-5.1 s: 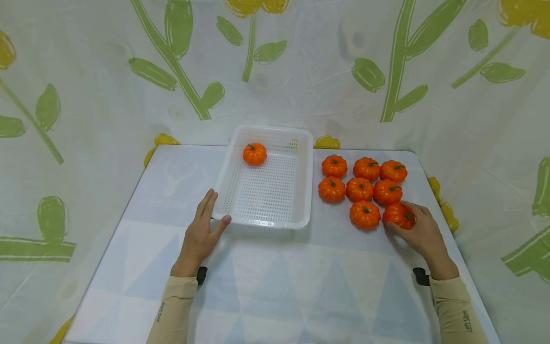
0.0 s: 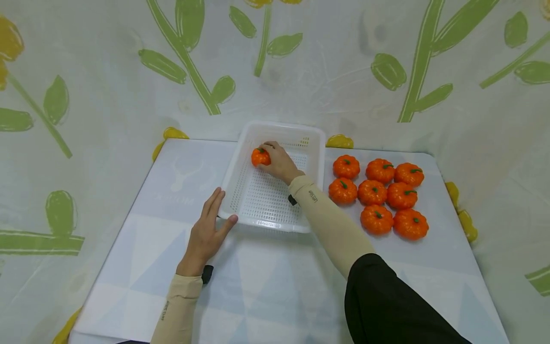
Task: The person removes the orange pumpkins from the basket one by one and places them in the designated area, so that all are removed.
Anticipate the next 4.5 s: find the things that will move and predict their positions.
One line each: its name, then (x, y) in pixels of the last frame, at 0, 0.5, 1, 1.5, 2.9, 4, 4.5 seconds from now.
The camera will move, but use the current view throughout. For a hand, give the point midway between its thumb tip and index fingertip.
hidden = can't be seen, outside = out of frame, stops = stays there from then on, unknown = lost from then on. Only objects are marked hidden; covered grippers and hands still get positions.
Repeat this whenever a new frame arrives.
small orange pumpkin: (262, 157) (261, 157) (262, 153) (263, 150) (321, 152) (423, 196) (430, 223)
right hand: (256, 157) (256, 157) (258, 153) (258, 148) (315, 152) (421, 192) (428, 221)

